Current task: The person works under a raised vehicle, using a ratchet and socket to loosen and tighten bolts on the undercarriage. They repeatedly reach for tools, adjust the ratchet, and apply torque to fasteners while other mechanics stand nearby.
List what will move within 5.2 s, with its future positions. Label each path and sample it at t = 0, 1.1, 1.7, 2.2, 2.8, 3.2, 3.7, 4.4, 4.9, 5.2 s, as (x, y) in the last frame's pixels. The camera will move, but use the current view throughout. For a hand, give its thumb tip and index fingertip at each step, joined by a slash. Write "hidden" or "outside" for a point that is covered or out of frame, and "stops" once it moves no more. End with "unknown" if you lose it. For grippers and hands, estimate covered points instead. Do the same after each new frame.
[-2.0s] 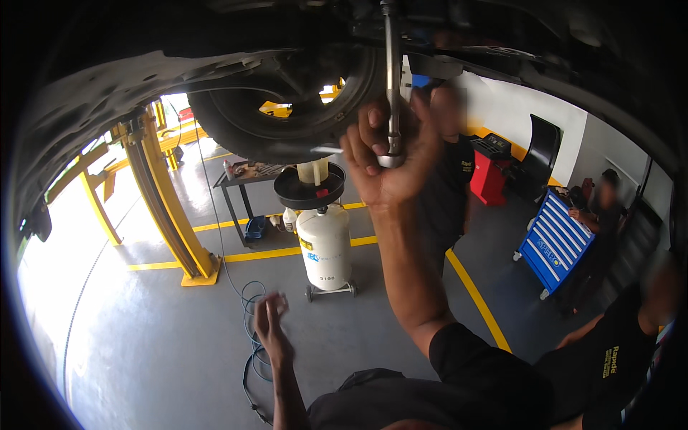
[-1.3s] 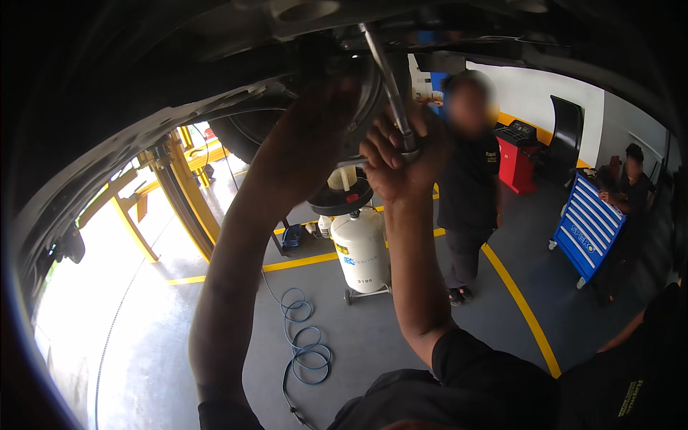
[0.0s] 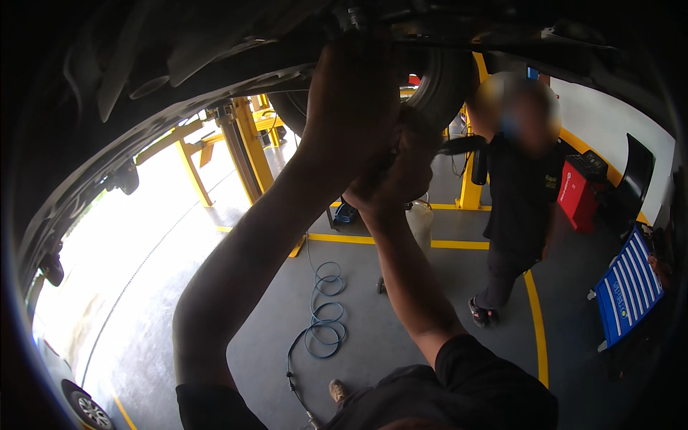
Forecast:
ratchet wrench with blue-black handle: hidden (386, 171) (352, 165) (318, 190) (405, 166) hidden hidden (406, 122) (415, 124) (419, 117)
chrome extension bar with socket: (371, 81) (368, 83) (376, 85) (376, 81) (383, 83) (392, 83) (396, 99) (401, 62) (416, 63) (413, 65)
left hand: (388, 82)/(385, 55) (409, 127)/(401, 88) (403, 117)/(396, 85) (420, 64)/(420, 78) (410, 100)/(418, 67) (402, 113)/(413, 75) (387, 90)/(408, 79) (395, 50)/(418, 65) (408, 84)/(429, 80) (408, 86)/(427, 78)
right hand: (372, 126)/(397, 107) (435, 124)/(399, 102) (381, 161)/(410, 129) (344, 180)/(358, 150) (366, 146)/(390, 120) (374, 155)/(374, 137) (390, 133)/(396, 135) (410, 95)/(413, 108) (427, 102)/(439, 89) (430, 100)/(441, 88)

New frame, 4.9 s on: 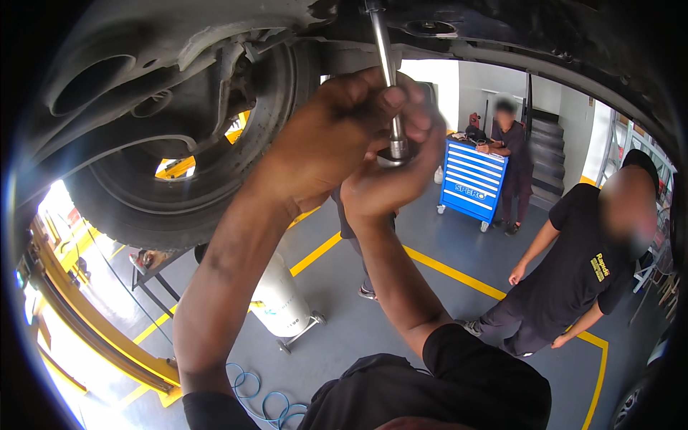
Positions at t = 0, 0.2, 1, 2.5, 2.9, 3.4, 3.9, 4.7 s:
ratchet wrench with blue-black handle: (396, 159) (397, 148) (416, 150) (418, 146) (418, 143) (429, 141) (405, 144) (415, 149)
chrome extension bar with socket: (387, 75) (376, 79) (375, 80) (379, 75) (377, 72) (381, 68) (370, 74) (377, 68)
left hand: (397, 107)/(404, 98) (391, 109)/(391, 95) (393, 123)/(388, 115) (395, 100)/(396, 104) (388, 109)/(392, 104) (384, 105)/(385, 108) (386, 104)/(387, 101) (387, 94)/(386, 101)
right hand: (431, 128)/(417, 108) (429, 125)/(417, 107) (428, 147)/(433, 117) (417, 132)/(419, 108) (422, 128)/(419, 106) (430, 125)/(439, 109) (424, 115)/(403, 108) (411, 119)/(419, 111)

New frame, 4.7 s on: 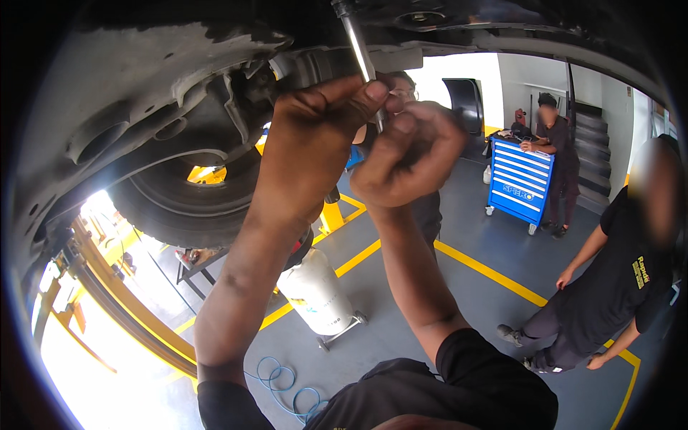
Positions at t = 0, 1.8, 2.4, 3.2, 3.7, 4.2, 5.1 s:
ratchet wrench with blue-black handle: (414, 145) (423, 220) (462, 344) (585, 180) (561, 132) (514, 173) (522, 145)
chrome extension bar with socket: (365, 67) (332, 193) (439, 313) (516, 153) (501, 119) (486, 171) (477, 151)
left hand: (379, 91)/(385, 98) (320, 127)/(341, 113) (434, 293)/(439, 294) (512, 131)/(503, 127) (496, 102)/(497, 103) (487, 165)/(490, 170) (476, 147)/(479, 149)
right hand: (405, 114)/(416, 105) (336, 254)/(360, 216) (442, 340)/(451, 333) (578, 161)/(580, 162) (554, 111)/(552, 111) (512, 166)/(511, 167) (520, 152)/(520, 154)

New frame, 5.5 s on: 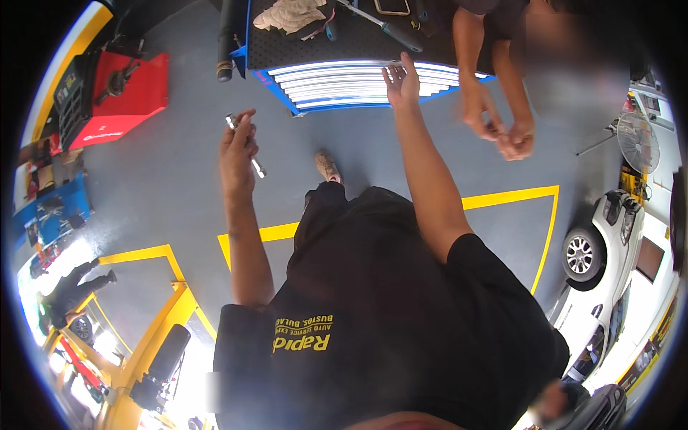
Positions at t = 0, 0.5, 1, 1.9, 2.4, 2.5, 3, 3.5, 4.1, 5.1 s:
chrome extension bar with socket: (245, 146) (261, 142) (274, 131) (275, 99) (296, 85) (307, 99) (290, 84) (321, 69) (406, 227) (444, 342)
top drawer of blue tool cabinet: (371, 67) (380, 96) (382, 124) (386, 127) (386, 127) (386, 127) (386, 127) (386, 127) (386, 127) hidden
left hand: (244, 119)/(253, 113) (276, 135)/(277, 132) (301, 112)/(294, 104) (277, 68)/(277, 96) (306, 65)/(300, 89) (313, 75)/(308, 99) (288, 65)/(303, 86) (303, 26)/(286, 48) (421, 221)/(420, 227) (445, 341)/(444, 344)
right hand: (404, 57)/(403, 57) (407, 121)/(398, 125) (410, 180)/(406, 175) (350, 132)/(350, 127) (355, 137)/(354, 132) (354, 138)/(354, 132) (352, 142)/(357, 143) (350, 126)/(347, 128) (431, 315)/(431, 315) (382, 357)/(382, 354)

